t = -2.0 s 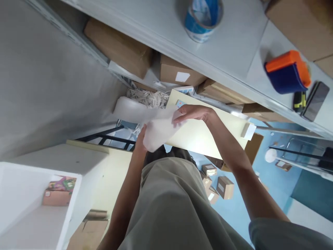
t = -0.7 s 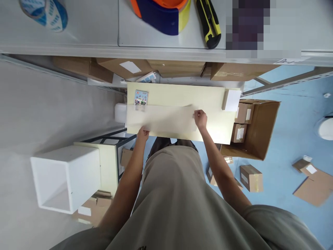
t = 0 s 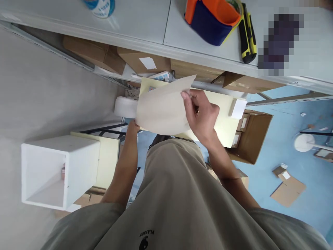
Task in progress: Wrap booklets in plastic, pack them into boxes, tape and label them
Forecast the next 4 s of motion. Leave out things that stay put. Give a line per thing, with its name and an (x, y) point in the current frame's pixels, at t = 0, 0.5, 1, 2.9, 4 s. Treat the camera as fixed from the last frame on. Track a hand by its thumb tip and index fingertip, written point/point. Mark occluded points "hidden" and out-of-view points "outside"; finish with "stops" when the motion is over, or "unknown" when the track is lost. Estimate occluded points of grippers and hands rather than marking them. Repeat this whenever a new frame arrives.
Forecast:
translucent white plastic wrap sheet: (162, 108) (183, 101) (186, 115) (176, 114) (170, 114)
small pink and blue booklet: (152, 90) (152, 90) (152, 90) (202, 120) (196, 117)
right hand: (185, 97)/(183, 94) (237, 79)/(231, 85) (226, 118)/(225, 121) (210, 124)/(207, 124) (197, 121)/(196, 121)

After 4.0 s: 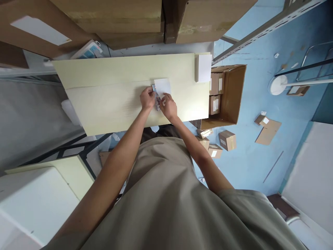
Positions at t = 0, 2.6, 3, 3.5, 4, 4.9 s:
translucent white plastic wrap sheet: (117, 104) (108, 106) (95, 112) (95, 112) (95, 112) (81, 98)
small pink and blue booklet: (158, 96) (143, 100) (145, 100) stops
yellow and black utility knife: outside outside outside outside (160, 101) (134, 92)
left hand: (156, 91)/(155, 89) (142, 115)/(142, 118) (122, 32)/(130, 28) (114, 60)/(122, 50) (137, 112)/(139, 103) (125, 98)/(132, 92)
right hand: (160, 101)/(159, 101) (143, 92)/(139, 87) (128, 19)/outside outside (160, 108)/(161, 97) (135, 99)/(134, 86)

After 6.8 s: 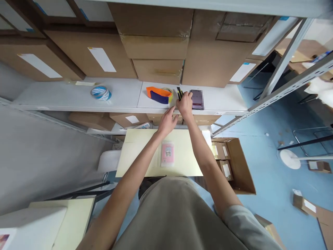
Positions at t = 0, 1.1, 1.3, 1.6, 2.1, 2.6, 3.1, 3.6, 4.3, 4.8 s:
translucent white plastic wrap sheet: (168, 155) (168, 152) (171, 147) (174, 142) (158, 146) (129, 140) (127, 140) (132, 141) stops
small pink and blue booklet: (168, 153) (169, 152) (171, 146) (174, 140) (160, 144) (134, 141) (130, 141) (134, 141) stops
left hand: (177, 116)/(178, 106) (165, 159)/(163, 153) (165, 148)/(165, 148) (166, 143)/(163, 145) (155, 146)/(153, 147) (136, 153)/(136, 148) (124, 146)/(125, 144) (127, 147)/(127, 144) (93, 220)/(95, 220) outside
right hand: (181, 101)/(181, 96) (170, 152)/(172, 152) (175, 148)/(175, 146) (179, 145)/(179, 141) (164, 144)/(166, 141) (132, 147)/(137, 147) (132, 140)/(135, 141) (140, 142)/(142, 141) (119, 180)/(122, 178) outside/(82, 246)

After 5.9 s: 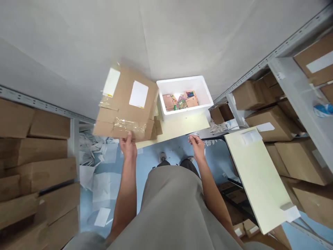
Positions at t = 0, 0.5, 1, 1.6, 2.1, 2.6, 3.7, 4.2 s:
cardboard box with white labels: (127, 103) (225, 124) (277, 167) (284, 177) (280, 173) (288, 175) (298, 178) (294, 177)
left hand: (130, 131)/(128, 129) (202, 130)/(198, 125) (265, 151)/(263, 147) (276, 158)/(276, 157) (281, 158)/(279, 153) (289, 165)/(279, 157) (284, 166)/(294, 157) (284, 164)/(278, 162)
right hand: (192, 136)/(189, 136) (262, 153)/(267, 148) (294, 192)/(291, 191) (294, 196)/(291, 196) (294, 196)/(293, 187) (314, 193)/(304, 188) (305, 192)/(314, 194) (306, 190)/(296, 188)

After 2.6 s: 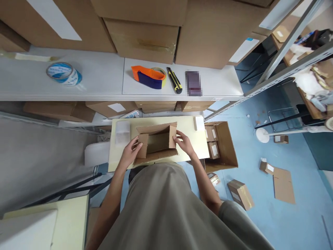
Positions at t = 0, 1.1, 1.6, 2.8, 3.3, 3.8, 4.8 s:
cardboard box with white labels: (157, 142) (155, 147) (155, 149) (158, 141) (157, 140) (156, 136) (156, 136)
orange and blue tape dispenser: (149, 77) (149, 77) (149, 77) (149, 77) (149, 77) (149, 77) (148, 146)
left hand: (143, 143)/(140, 136) (143, 152)/(134, 135) (140, 151)/(139, 151) (141, 144)/(143, 139) (141, 139)/(137, 137) (137, 114)/(142, 107) (144, 161)/(144, 159)
right hand: (174, 137)/(174, 130) (171, 145)/(178, 128) (170, 142)/(171, 140) (174, 135)/(167, 137) (169, 133)/(169, 135) (157, 98)/(158, 86) (143, 159)/(145, 148)

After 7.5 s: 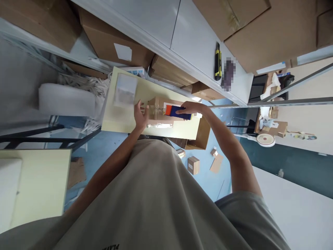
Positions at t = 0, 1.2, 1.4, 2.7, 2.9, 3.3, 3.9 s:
cardboard box with white labels: (160, 112) (177, 113) (177, 113) (184, 119) (184, 119) (181, 113) (179, 116)
orange and blue tape dispenser: (178, 111) (198, 112) (192, 113) (197, 39) (192, 44) (194, 45) (194, 45)
left hand: (150, 107)/(143, 100) (171, 116)/(160, 100) (172, 116)/(160, 101) (202, 78)/(212, 55) (196, 87)/(197, 67) (162, 108)/(155, 103) (161, 111)/(159, 114)
right hand: (175, 114)/(183, 116) (200, 116)/(203, 116) (195, 116)/(197, 113) (213, 58)/(211, 50) (210, 58)/(208, 46) (185, 108)/(190, 103) (189, 112)/(183, 116)

